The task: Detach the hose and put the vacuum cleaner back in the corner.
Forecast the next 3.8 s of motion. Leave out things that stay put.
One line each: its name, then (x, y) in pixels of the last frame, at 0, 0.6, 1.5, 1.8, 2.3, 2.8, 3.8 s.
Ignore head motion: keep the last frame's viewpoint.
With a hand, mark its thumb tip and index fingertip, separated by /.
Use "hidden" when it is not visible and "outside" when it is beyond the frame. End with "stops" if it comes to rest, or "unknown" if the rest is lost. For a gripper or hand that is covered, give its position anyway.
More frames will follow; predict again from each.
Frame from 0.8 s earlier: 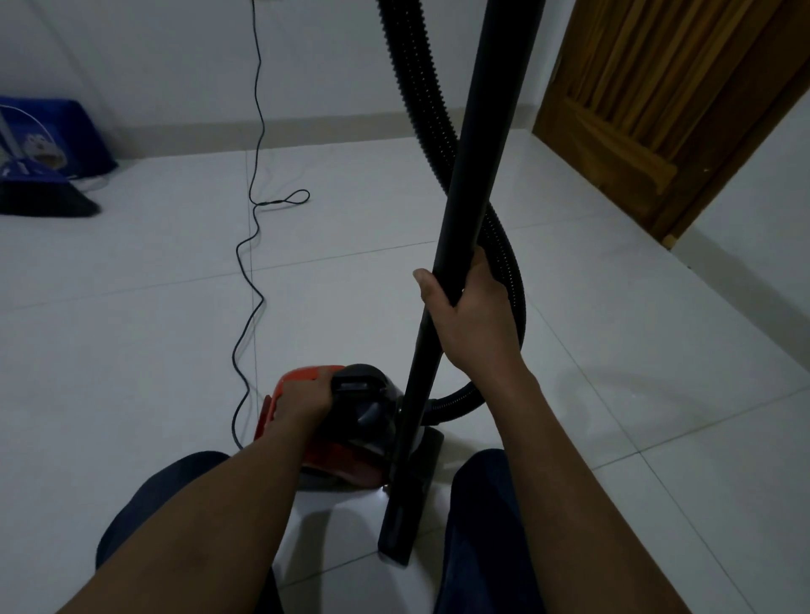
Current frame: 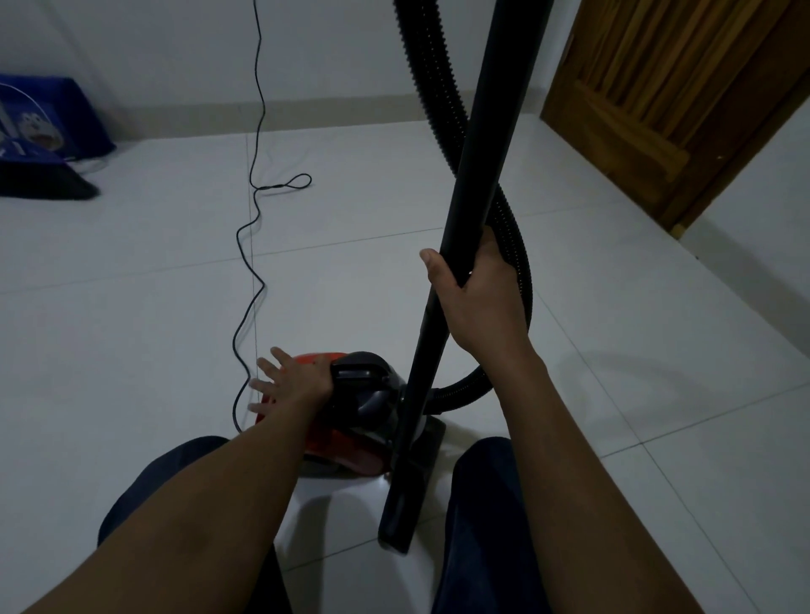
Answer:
red and black vacuum cleaner body: (335, 415) (335, 415) (335, 418) (339, 419) (327, 409) (215, 154) outside
black vacuum wand with hose and floor nozzle: (461, 241) (464, 242) (458, 263) (456, 261) (497, 229) hidden outside
left hand: (320, 355)/(273, 349) (317, 355)/(275, 349) (388, 370)/(372, 368) (392, 372)/(374, 377) (388, 361)/(372, 363) outside/(363, 22) outside
right hand: (432, 246)/(451, 238) (436, 248)/(456, 240) (420, 289)/(440, 286) (417, 295)/(438, 294) (452, 260)/(470, 265) unknown

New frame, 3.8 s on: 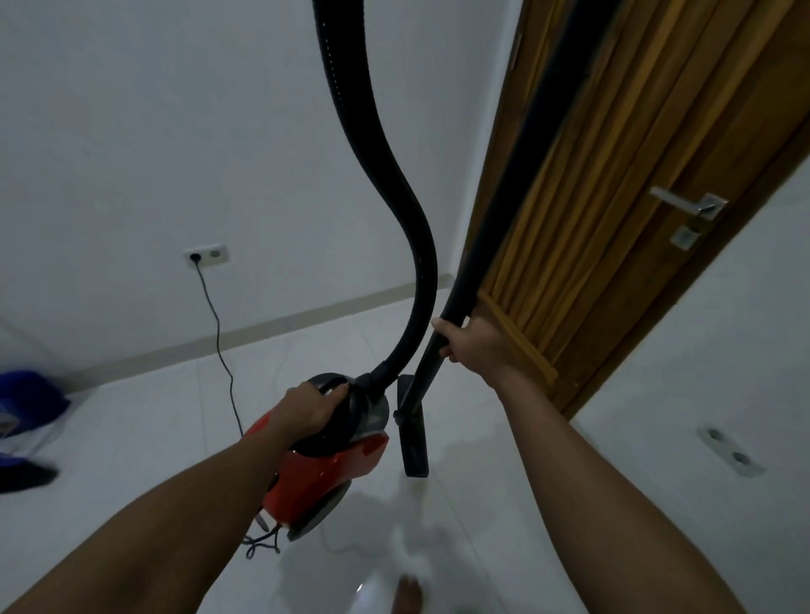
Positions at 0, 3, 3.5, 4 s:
red and black vacuum cleaner body: (319, 449) hidden hidden (434, 269)
black vacuum wand with hose and floor nozzle: (485, 247) (465, 221) (464, 220) (463, 210)
right hand: (436, 315)/(446, 302) (463, 228)/(466, 225) stops

